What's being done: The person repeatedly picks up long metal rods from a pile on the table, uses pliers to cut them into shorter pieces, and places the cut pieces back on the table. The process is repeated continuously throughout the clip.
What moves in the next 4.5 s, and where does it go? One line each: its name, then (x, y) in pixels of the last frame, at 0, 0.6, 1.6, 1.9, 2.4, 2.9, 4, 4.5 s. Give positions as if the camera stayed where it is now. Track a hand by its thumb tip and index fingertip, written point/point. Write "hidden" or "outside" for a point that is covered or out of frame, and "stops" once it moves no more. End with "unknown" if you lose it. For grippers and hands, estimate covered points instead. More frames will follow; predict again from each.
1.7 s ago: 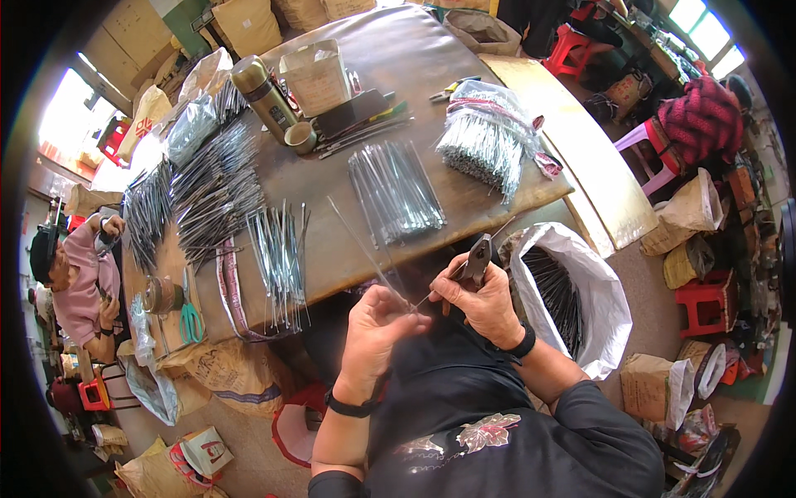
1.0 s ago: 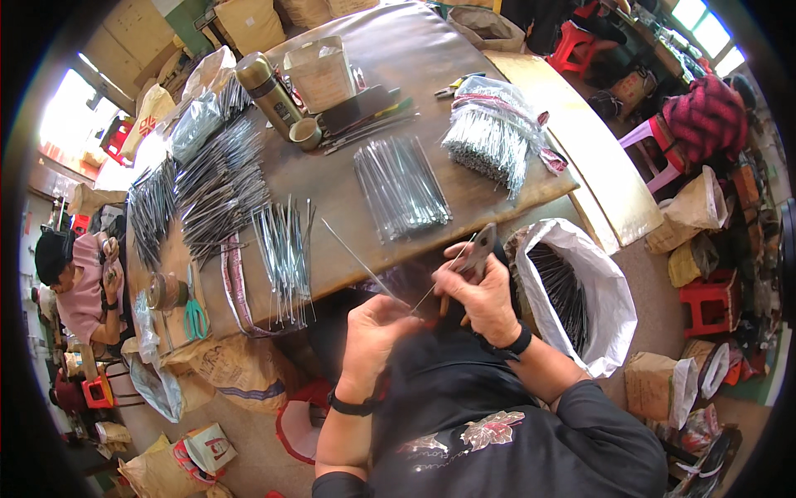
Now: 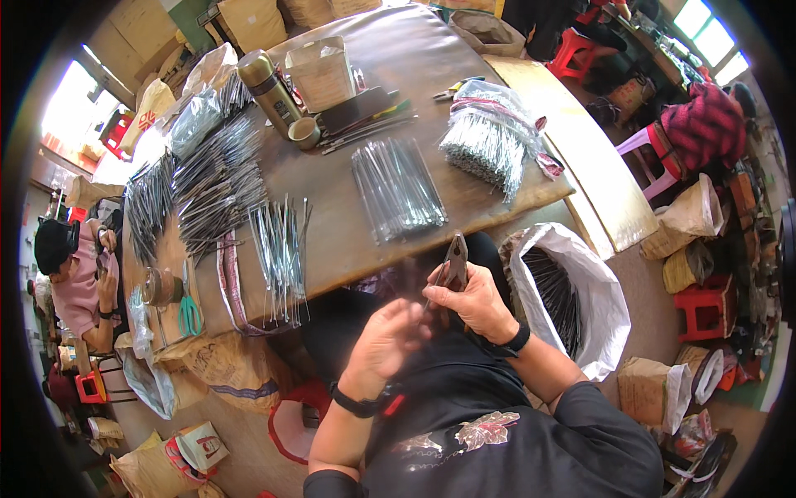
pliers with brown handles: (455, 266) (470, 281) (443, 290) (451, 275) (465, 267) (525, 231) (550, 183) (536, 208)
long flat metal rod: (413, 305) (460, 328) (434, 259) (294, 230) hidden hidden hidden hidden
thin metal wire rod: (438, 284) (433, 274) (418, 266) (305, 233) (306, 225) hidden hidden hidden
long flat metal rod: hidden hidden hidden hidden hidden hidden (337, 229) (384, 240)
thin metal wire rod: hidden hidden hidden hidden hidden hidden (535, 173) (523, 199)
left hand: (410, 304)/(415, 312) (412, 303)/(415, 290) (396, 311)/(388, 288) (298, 280)/(292, 270) (327, 254)/(314, 247) (360, 232)/(355, 227) (343, 289)/(343, 266) (390, 301)/(388, 284)
right hand: (429, 289)/(432, 283) (467, 322)/(447, 297) (455, 307)/(449, 296) (461, 302)/(450, 286) (471, 301)/(453, 287) (519, 261)/(510, 254) (536, 169)/(533, 171) (522, 205)/(520, 204)

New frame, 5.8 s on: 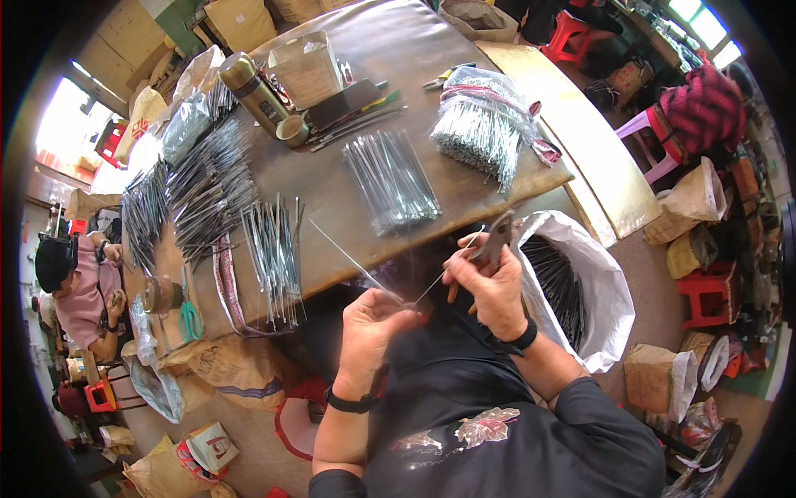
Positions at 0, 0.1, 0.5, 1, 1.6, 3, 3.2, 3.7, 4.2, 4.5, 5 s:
pliers with brown handles: (491, 249) (495, 243) (475, 257) (459, 261) (446, 290) (435, 271) (440, 270) (463, 266) (505, 240) (555, 194) (527, 171)
long flat metal rod: (358, 266) (373, 267) (411, 276) (415, 307) (448, 320) (258, 245) hidden hidden hidden hidden hidden
thin metal wire rod: (448, 269) (452, 267) (450, 276) (442, 279) (416, 266) (265, 243) hidden hidden hidden hidden hidden
long flat metal rod: hidden hidden hidden hidden hidden hidden hidden (339, 199) (342, 202) (330, 209) (342, 228)
left hand: (416, 315)/(404, 299) (422, 318)/(414, 300) (439, 331)/(440, 310) (424, 304)/(422, 306) (400, 297)/(403, 282) (265, 272)/(254, 271) (319, 258)/(304, 252) (353, 225)/(341, 220) (346, 230)/(347, 227) (324, 254)/(328, 241) (333, 271)/(340, 253)
right hand: (452, 263)/(458, 248) (459, 259)/(463, 245) (452, 276)/(450, 266) (437, 283)/(439, 276) (456, 323)/(435, 288) (446, 300)/(434, 287) (449, 303)/(433, 291) (470, 300)/(453, 286) (499, 270)/(488, 261) (552, 209)/(537, 196) (507, 181)/(513, 176)

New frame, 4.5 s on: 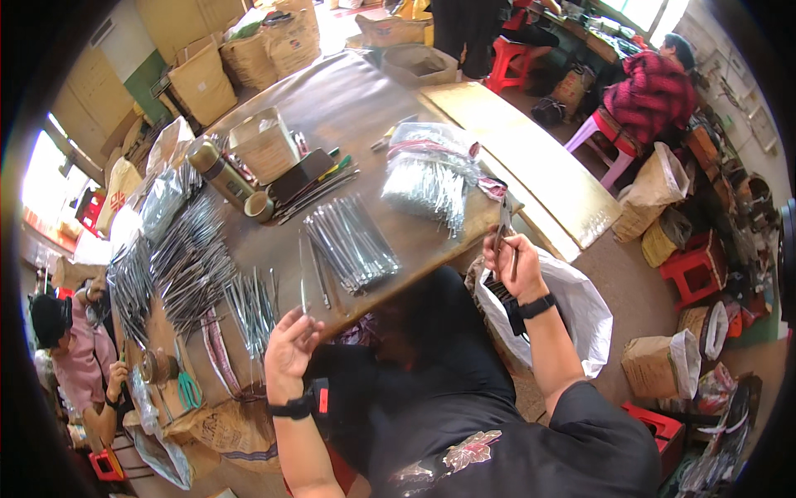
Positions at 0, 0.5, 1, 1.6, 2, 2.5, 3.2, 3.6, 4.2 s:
pliers with brown handles: (505, 227) (477, 210) (477, 210) (501, 222) (489, 222) (432, 292) (415, 309) stops
long flat metal rod: (302, 276) (314, 293) (315, 298) (294, 311) (319, 308) (336, 312) (308, 326) (357, 325) (384, 360)
thin metal wire rod: hidden hidden hidden (479, 207) (470, 220) (406, 317) (392, 327) (396, 319) (392, 317)
left hand: (303, 318)/(304, 306) (312, 333)/(316, 316) (313, 339)/(316, 324) (308, 362)/(304, 343) (337, 363)/(331, 347) (373, 360)/(364, 351) (367, 363)/(358, 353) (390, 374)/(389, 355) (380, 347)/(374, 348)
right hand: (505, 240)/(489, 232) (461, 224)/(466, 217) (462, 225)/(468, 215) (485, 218)/(483, 219) (469, 219)/(469, 221) (407, 311)/(410, 304) (388, 330)/(391, 314) (398, 321)/(394, 309) (398, 319)/(395, 321)

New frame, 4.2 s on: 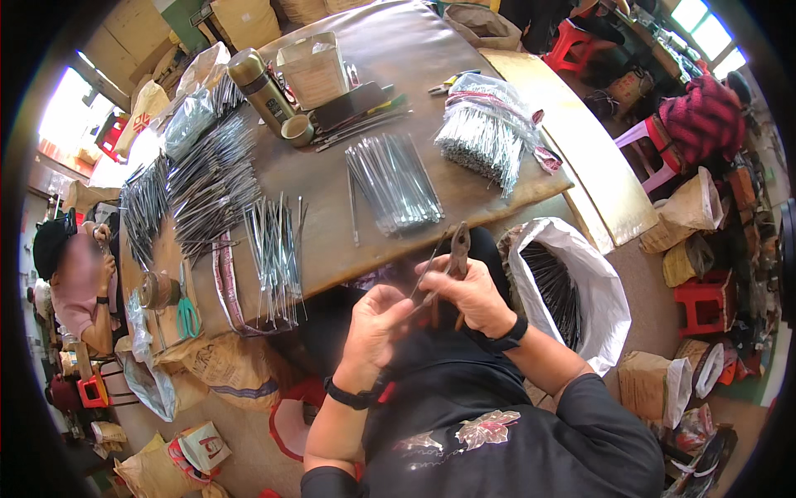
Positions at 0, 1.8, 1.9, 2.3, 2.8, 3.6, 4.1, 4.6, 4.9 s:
pliers with brown handles: (458, 259) (447, 261) (447, 262) (503, 234) (540, 174) (535, 187) (503, 203) (458, 240) (457, 257)
long flat metal rod: (412, 312) (297, 236) stops
thin metal wire rod: (427, 268) (314, 253) stops
long flat metal rod: (352, 208) (352, 208) (352, 208) (351, 213) (331, 234) (347, 248) (350, 246) (368, 242) (344, 257)
thin metal wire rod: hidden hidden hidden hidden hidden (522, 183) (485, 194) (452, 234) (447, 260)
left hand: (408, 298)/(401, 298) (357, 248)/(342, 239) (359, 244)/(345, 236) (356, 248)/(356, 242) (340, 284)/(337, 269) (350, 306)/(349, 291) (361, 306)/(357, 290) (392, 313)/(382, 299) (397, 312)/(386, 297)
right hand: (433, 271)/(429, 272) (455, 296)/(436, 276) (455, 297)/(436, 277) (499, 265)/(490, 255) (519, 177)/(526, 174) (525, 175)/(518, 174) (485, 199)/(483, 197) (433, 260)/(437, 249) (421, 283)/(424, 271)

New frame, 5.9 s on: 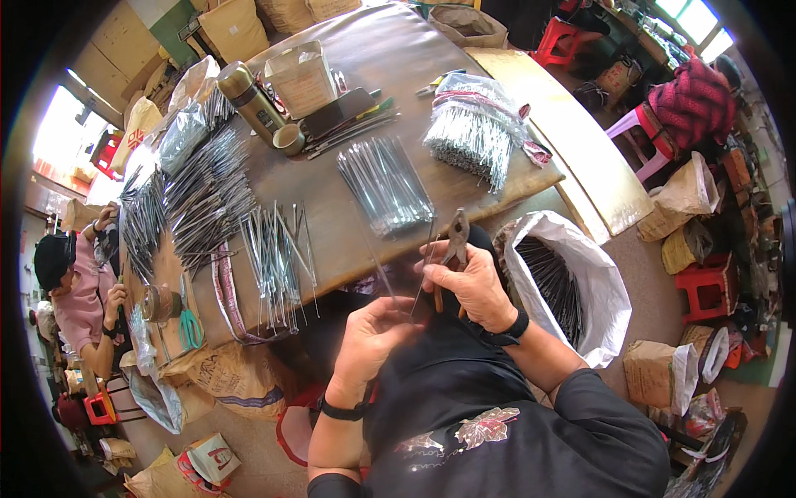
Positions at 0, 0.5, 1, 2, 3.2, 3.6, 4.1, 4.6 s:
pliers with brown handles: (455, 247) (443, 252) (458, 265) (437, 282) (468, 248) (527, 208) (517, 167) (544, 196)
long flat metal rod: (383, 276) (397, 288) (405, 324) (435, 278) hidden hidden hidden hidden
thin metal wire rod: (423, 271) (423, 274) (408, 266) (406, 269) hidden hidden hidden hidden
long flat metal rod: hidden hidden hidden hidden (357, 194) (331, 210) (329, 226) (313, 249)
left hand: (413, 325)/(412, 301) (394, 304)/(407, 308) (398, 303)/(396, 291) (397, 314)/(378, 286) (374, 220)/(368, 220) (334, 248)/(332, 240) (329, 270)/(330, 260) (321, 298)/(319, 286)
right hand: (429, 265)/(426, 252) (418, 276)/(421, 267) (457, 255)/(435, 264) (450, 300)/(443, 287) (472, 284)/(452, 271) (522, 218)/(513, 220) (503, 176)/(511, 167) (531, 182)/(528, 184)

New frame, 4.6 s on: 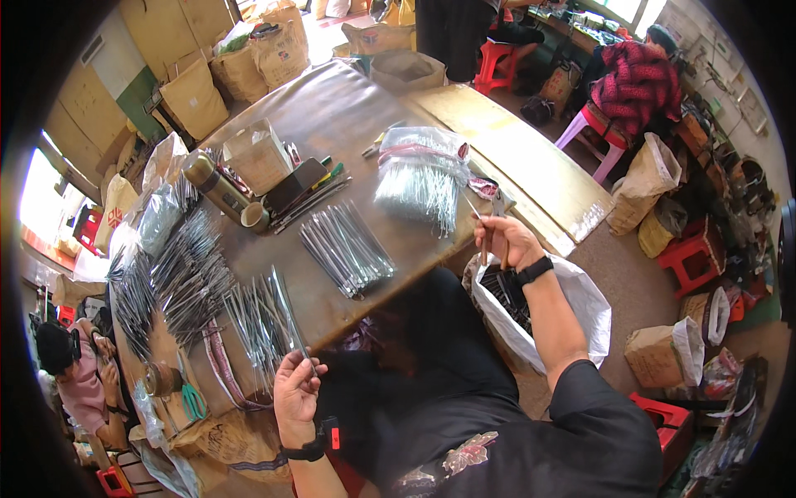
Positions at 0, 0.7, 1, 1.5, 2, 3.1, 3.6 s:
pliers with brown handles: (496, 227) (447, 269) (416, 300) (422, 300) (411, 317) (402, 305) (423, 314)
long flat metal rod: (291, 317) (340, 310) (342, 313) (319, 322) (308, 335) (361, 336) (378, 364)
thin metal wire rod: (475, 212) (423, 289) (402, 310) (410, 308) (410, 312) (390, 324) (384, 330)
left hand: (306, 360)/(303, 350) (357, 357)/(352, 341) (372, 362)/(360, 351) (373, 364)/(360, 357) (374, 364)/(362, 356) (374, 367)/(381, 362) (378, 357)/(375, 350)
right hand: (482, 216)/(479, 219) (428, 280)/(430, 273) (390, 321)/(394, 314) (394, 324)/(397, 320) (385, 342)/(388, 339) (384, 328)/(386, 321) (414, 302)/(401, 320)

